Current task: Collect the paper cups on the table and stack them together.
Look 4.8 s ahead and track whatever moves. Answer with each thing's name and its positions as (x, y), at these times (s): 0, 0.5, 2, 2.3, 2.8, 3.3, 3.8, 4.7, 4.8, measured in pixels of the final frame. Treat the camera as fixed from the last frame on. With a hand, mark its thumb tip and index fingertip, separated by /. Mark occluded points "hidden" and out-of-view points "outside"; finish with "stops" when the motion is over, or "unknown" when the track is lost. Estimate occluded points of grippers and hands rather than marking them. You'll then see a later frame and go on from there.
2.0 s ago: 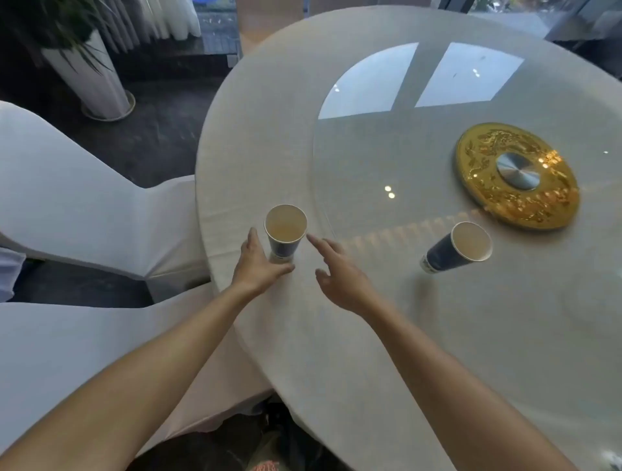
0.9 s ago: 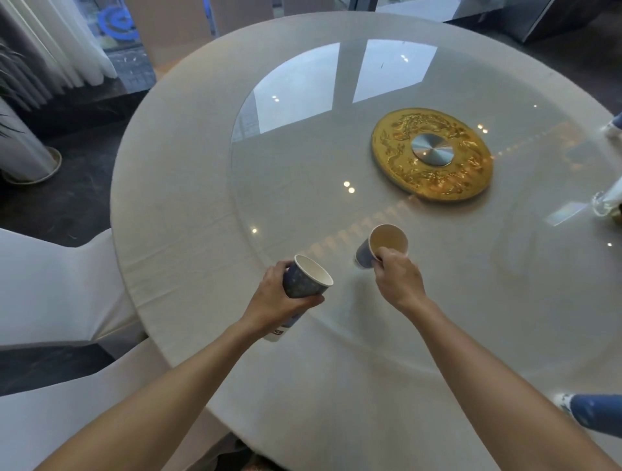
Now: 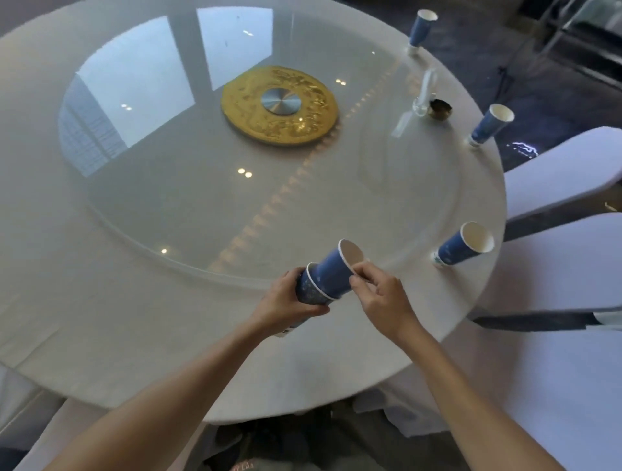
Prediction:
blue paper cup: (305, 293) (394, 313) (441, 279) (474, 294) (549, 357) (470, 379) (432, 386) (592, 360) outside
blue paper cup: (336, 270) (430, 307) (465, 271) (499, 289) (588, 357) (489, 372) (444, 378) outside outside
blue paper cup: (463, 245) (463, 245) (493, 239) (509, 277) (530, 339) (463, 367) (431, 377) (563, 338) (589, 340)
left hand: (325, 309)/(314, 273) (421, 335)/(406, 293) (463, 296)/(444, 266) (500, 315)/(486, 282) (581, 376)/(560, 335) (493, 388)/(462, 360) (452, 395)/(425, 368) outside/(604, 343) outside
right hand: (354, 280)/(349, 284) (427, 317)/(427, 300) (541, 247)/(537, 253) (548, 290)/(554, 296) (567, 347)/(553, 318) (481, 355)/(479, 338) (446, 377)/(435, 361) outside/(595, 336) outside

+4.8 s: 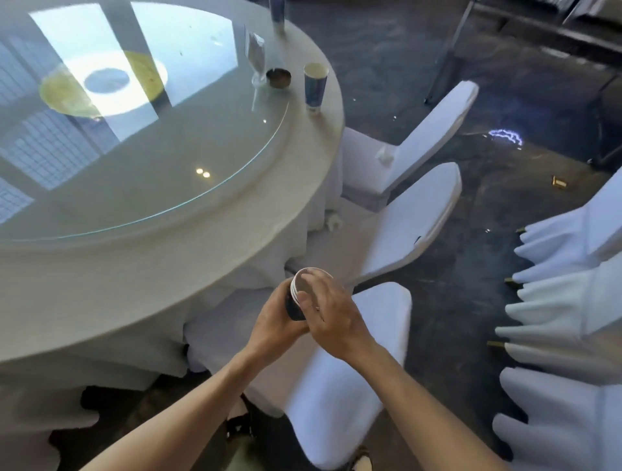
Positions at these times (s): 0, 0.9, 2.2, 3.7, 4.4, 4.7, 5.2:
blue paper cup: (294, 304) (350, 246) (347, 242) (433, 110) (396, 104) (388, 108) (383, 137)
blue paper cup: (298, 293) (352, 238) (344, 237) (430, 104) (395, 99) (386, 103) (380, 133)
blue paper cup: (306, 285) (355, 231) (342, 232) (429, 98) (393, 94) (384, 100) (378, 131)
crumpled white tissue: (333, 221) (333, 221) hidden (433, 97) (391, 100) (383, 104) (378, 134)
left hand: (322, 321)/(312, 283) (375, 248)/(346, 230) (358, 231)/(332, 237) (446, 107)/(427, 101) (410, 98)/(389, 97) (401, 102)/(379, 103) (393, 132)/(374, 131)
right hand: (303, 292)/(301, 279) (386, 215)/(377, 210) (346, 233)/(326, 229) (442, 96)/(452, 98) (407, 89)/(405, 96) (396, 84)/(392, 91) (388, 144)/(370, 138)

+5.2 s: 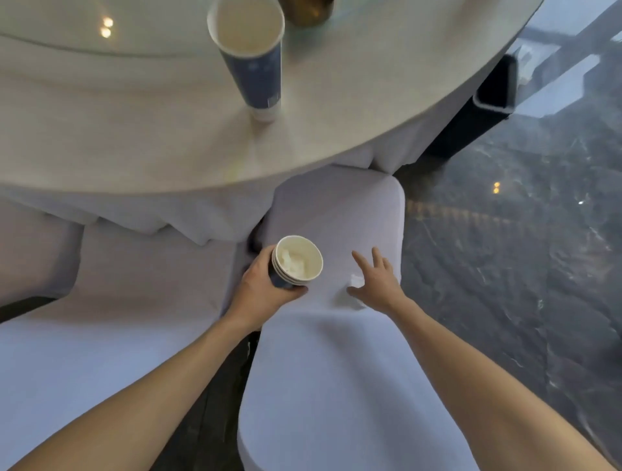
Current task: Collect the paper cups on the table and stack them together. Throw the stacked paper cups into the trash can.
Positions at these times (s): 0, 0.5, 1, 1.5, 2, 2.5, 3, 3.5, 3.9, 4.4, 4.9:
blue paper cup: (282, 275) (289, 287) (321, 272) (324, 259) (217, 229) (118, 161) (65, 103) outside (512, 227) outside outside
blue paper cup: (291, 266) (297, 279) (333, 261) (336, 237) (229, 208) (122, 137) (60, 72) outside (521, 184) outside outside
blue paper cup: (297, 259) (303, 273) (342, 252) (344, 217) (242, 188) (126, 118) (54, 43) outside (532, 143) outside outside
blue paper cup: (253, 58) (253, 58) (253, 58) (253, 58) (253, 58) (253, 58) (256, 55) (358, 159) (469, 271) outside outside
crumpled white tissue: (294, 262) (298, 275) (337, 255) hidden hidden hidden hidden hidden hidden hidden hidden
crumpled white tissue: (357, 285) (367, 261) (391, 204) (339, 232) (216, 177) (124, 136) (56, 62) outside (498, 158) outside outside
left hand: (308, 293)/(291, 252) (309, 301)/(292, 263) (353, 297)/(327, 239) (396, 280)/(325, 205) (263, 243)/(218, 175) (149, 160)/(115, 120) (78, 79)/(54, 50) outside (582, 241)/(500, 138) outside outside
right hand: (348, 289)/(356, 251) (359, 304)/(355, 301) (392, 208)/(384, 205) (359, 214)/(342, 212) (192, 200)/(248, 263) (201, 72)/(268, 40) (208, 51)/(258, 21) (324, 176)/(376, 133) (458, 307)/(511, 255) outside outside

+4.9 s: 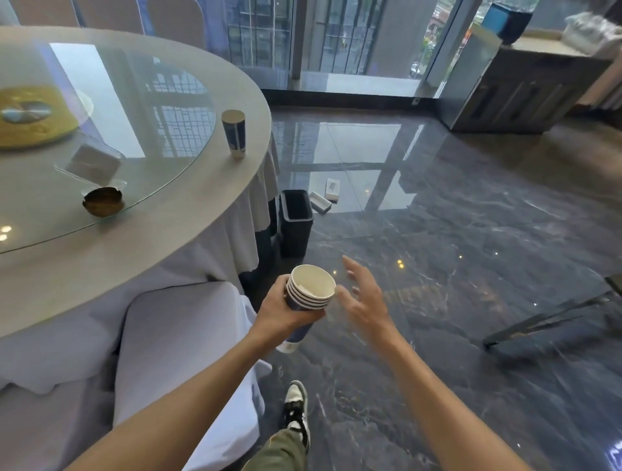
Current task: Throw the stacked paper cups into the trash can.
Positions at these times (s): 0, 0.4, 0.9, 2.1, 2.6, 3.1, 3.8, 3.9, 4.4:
blue paper cup: (303, 307) (308, 247) (276, 204) (200, 116) (230, 82) (299, 95) (312, 125) (310, 129) (305, 170)
blue paper cup: (307, 297) (311, 242) (277, 201) (196, 113) (226, 78) (297, 92) (311, 125) (309, 130) (305, 171)
blue paper cup: (312, 286) (315, 235) (280, 195) (192, 105) (221, 70) (294, 86) (310, 122) (309, 128) (304, 170)
blue paper cup: (297, 325) (308, 267) (278, 220) (206, 122) (238, 89) (302, 98) (313, 129) (311, 133) (306, 172)
blue paper cup: (234, 132) (234, 132) (234, 132) (231, 123) (260, 115) (306, 116) (315, 132) (312, 136) (306, 172)
crumpled white tissue: (305, 290) hidden hidden (191, 98) (220, 64) (296, 81) (312, 119) (310, 126) (304, 169)
left hand: (326, 310)/(303, 275) (331, 249)/(313, 225) (297, 202)/(275, 191) (210, 97)/(187, 102) (242, 69)/(217, 66) (312, 82)/(289, 82) (305, 120)/(305, 123) (304, 128)/(304, 129) (302, 170)/(297, 170)
right hand: (334, 285)/(340, 255) (305, 234)/(307, 212) (275, 185)/(271, 173) (225, 124)/(231, 109) (257, 119)/(261, 107) (300, 114)/(304, 99) (318, 124)/(312, 115) (317, 127)/(312, 124) (309, 165)/(308, 167)

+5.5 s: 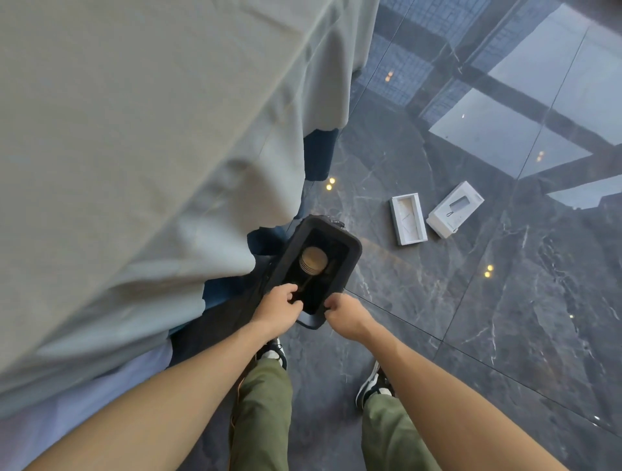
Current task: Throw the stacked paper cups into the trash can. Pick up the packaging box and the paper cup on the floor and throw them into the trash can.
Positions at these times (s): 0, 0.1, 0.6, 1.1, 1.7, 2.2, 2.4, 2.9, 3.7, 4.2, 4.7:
white inner box tray: (408, 218) (408, 218) (408, 218) (408, 218) (408, 218) (408, 218) (408, 218) (411, 219) (406, 214) (417, 148) (403, 122)
white power bank packaging box: (455, 209) (455, 209) (455, 209) (455, 209) (455, 209) (455, 209) (455, 209) (454, 210) (450, 209) (444, 142) (420, 109)
left hand: (298, 303)/(294, 286) (302, 302)/(298, 283) (427, 323)/(401, 271) outside outside/(610, 71) (620, 114)/(559, 77) (560, 132)/(520, 102) (436, 194)/(407, 194) (416, 188)/(409, 188) (434, 126)/(428, 134) (423, 85)/(415, 93)
right hand: (334, 313)/(326, 309) (345, 317)/(335, 313) (486, 338)/(464, 292) outside outside outside (618, 126)/outside (466, 191)/(482, 193) (449, 185)/(476, 193) (449, 126)/(459, 119) (429, 85)/(424, 72)

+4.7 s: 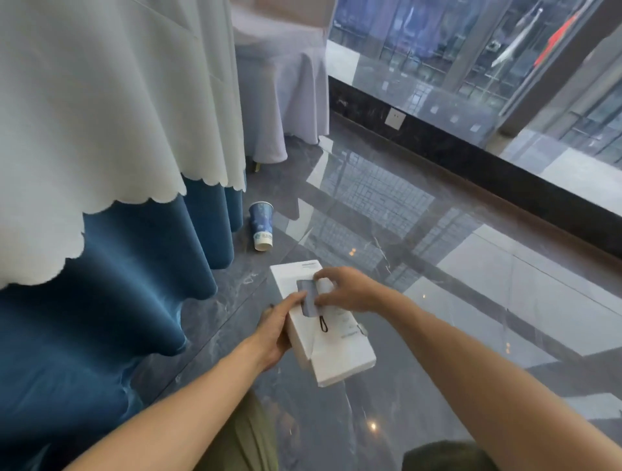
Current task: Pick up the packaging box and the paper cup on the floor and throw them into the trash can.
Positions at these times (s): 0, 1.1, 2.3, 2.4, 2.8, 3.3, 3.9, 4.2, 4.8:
white inner box tray: (294, 335) (206, 314) (170, 247) (108, 224) hidden hidden hidden hidden hidden
white power bank packaging box: (322, 319) (250, 298) (279, 184) (257, 67) hidden hidden hidden hidden hidden
blue paper cup: (261, 225) (260, 222) (315, 27) outside hidden hidden hidden hidden hidden
left hand: (306, 294)/(305, 299) (237, 284)/(220, 292) (234, 101)/(147, 169) outside/(22, 85) unknown
right hand: (314, 295)/(314, 274) (254, 241)/(270, 236) (377, 63)/(339, 61) unknown

